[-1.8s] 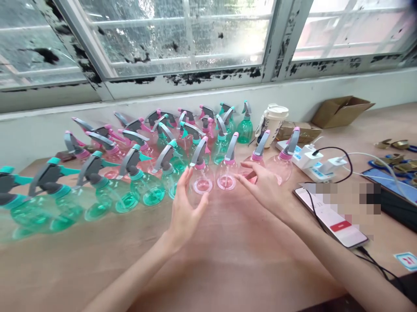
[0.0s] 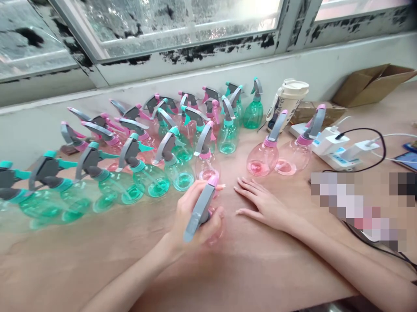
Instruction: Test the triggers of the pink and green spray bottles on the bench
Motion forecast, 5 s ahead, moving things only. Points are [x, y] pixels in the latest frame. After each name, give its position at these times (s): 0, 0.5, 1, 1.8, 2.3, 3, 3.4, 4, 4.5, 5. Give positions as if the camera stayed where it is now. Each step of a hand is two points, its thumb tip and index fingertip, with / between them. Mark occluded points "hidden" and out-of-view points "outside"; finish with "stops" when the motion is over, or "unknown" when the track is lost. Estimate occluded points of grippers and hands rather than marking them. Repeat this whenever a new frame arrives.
pink spray bottle with grey trigger head: [207, 217] [206, 213] [207, 212] [207, 212] [204, 207] [202, 199] [205, 202] stops
left hand: [218, 207]/[223, 191] [217, 199]/[221, 196] [219, 203]/[222, 188] [219, 203]/[224, 191] [217, 200]/[221, 186] [210, 193]/[216, 169] [214, 202]/[231, 185] [218, 192]/[224, 175] [217, 195]/[225, 173] [217, 196]/[226, 177]

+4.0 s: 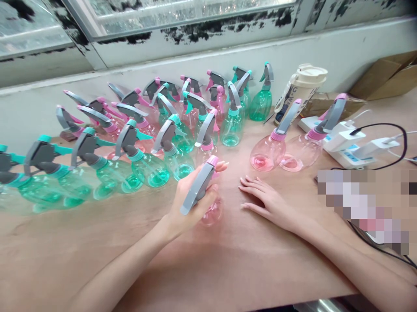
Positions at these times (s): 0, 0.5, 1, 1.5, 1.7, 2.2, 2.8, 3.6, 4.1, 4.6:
pink spray bottle with grey trigger head: [206, 193] [207, 194] [207, 194] [206, 196] [207, 197] [207, 197] [206, 198] [218, 195] [247, 152] [245, 147]
left hand: [219, 187]/[226, 169] [216, 189]/[227, 166] [216, 190]/[227, 170] [213, 196]/[225, 186] [216, 196]/[229, 177] [218, 191]/[227, 174] [224, 188]/[218, 192] [220, 191]/[225, 168] [255, 139]/[252, 127] [253, 132]/[249, 121]
right hand: [244, 206]/[237, 188] [244, 206]/[237, 189] [244, 205]/[238, 189] [244, 206]/[238, 188] [244, 205]/[239, 188] [244, 205]/[238, 189] [244, 205]/[237, 189] [244, 206]/[237, 188] [262, 183]/[260, 168] [239, 165]/[248, 146]

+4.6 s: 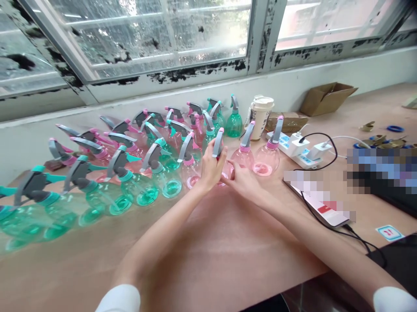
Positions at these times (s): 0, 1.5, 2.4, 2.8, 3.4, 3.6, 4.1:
pink spray bottle with grey trigger head: [244, 153] [245, 163] [183, 222] [184, 213] [180, 207] [184, 213] [186, 213]
left hand: [226, 148]/[222, 140] [211, 216]/[213, 204] [194, 210]/[195, 196] [197, 202]/[198, 194] [191, 193]/[194, 186] [198, 204]/[201, 194] [199, 208]/[203, 194]
right hand: [220, 176]/[227, 160] [237, 165]/[249, 162] [222, 216]/[222, 200] [234, 202]/[233, 187] stops

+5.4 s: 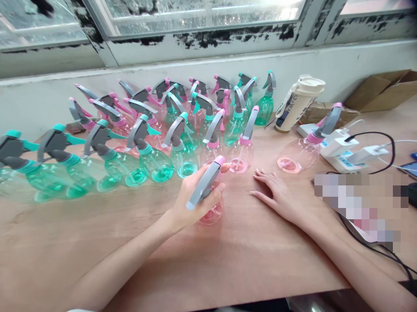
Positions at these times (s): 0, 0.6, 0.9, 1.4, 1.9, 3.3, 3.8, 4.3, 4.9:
left hand: [223, 186]/[230, 171] [224, 186]/[230, 175] [225, 186]/[223, 189] [222, 185]/[227, 175] [222, 186]/[229, 175] [222, 186]/[226, 177] [222, 186]/[228, 176] [221, 187]/[227, 180] [238, 190]/[227, 172]
right hand: [253, 193]/[253, 178] [254, 193]/[252, 178] [254, 193]/[253, 177] [254, 193]/[253, 177] [255, 193]/[252, 177] [255, 194]/[253, 177] [254, 194]/[253, 178] [254, 194]/[253, 178] [243, 220]/[241, 191]

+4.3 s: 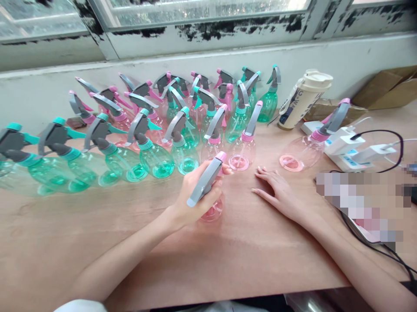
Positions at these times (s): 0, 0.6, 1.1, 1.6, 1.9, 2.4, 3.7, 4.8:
pink spray bottle with grey trigger head: [209, 189] [214, 192] [268, 192] [282, 147] [277, 142] stops
pink spray bottle with grey trigger head: [313, 141] [313, 141] [313, 141] [313, 141] [313, 141] [313, 141] [186, 200] [175, 195]
left hand: [221, 183]/[228, 177] [239, 187]/[228, 169] [266, 218]/[256, 171] [230, 205]/[230, 202] [231, 205]/[230, 202] [231, 206]/[230, 203] [203, 218]/[191, 177] [188, 184]/[196, 172]
right hand: [255, 191]/[254, 176] [242, 217]/[242, 188] [260, 207]/[264, 185] [270, 157]/[286, 146] [267, 149]/[281, 139] [317, 140]/[329, 139] [187, 216]/[187, 206] [230, 204]/[225, 185]

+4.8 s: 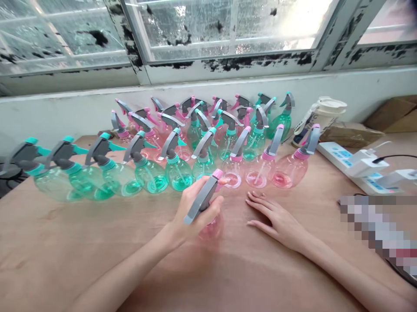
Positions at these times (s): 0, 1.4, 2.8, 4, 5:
pink spray bottle with grey trigger head: [207, 207] [209, 198] stops
left hand: [219, 197]/[226, 186] [225, 205]/[226, 185] [216, 203]/[222, 190] [220, 202]/[223, 190] [222, 202]/[225, 192]

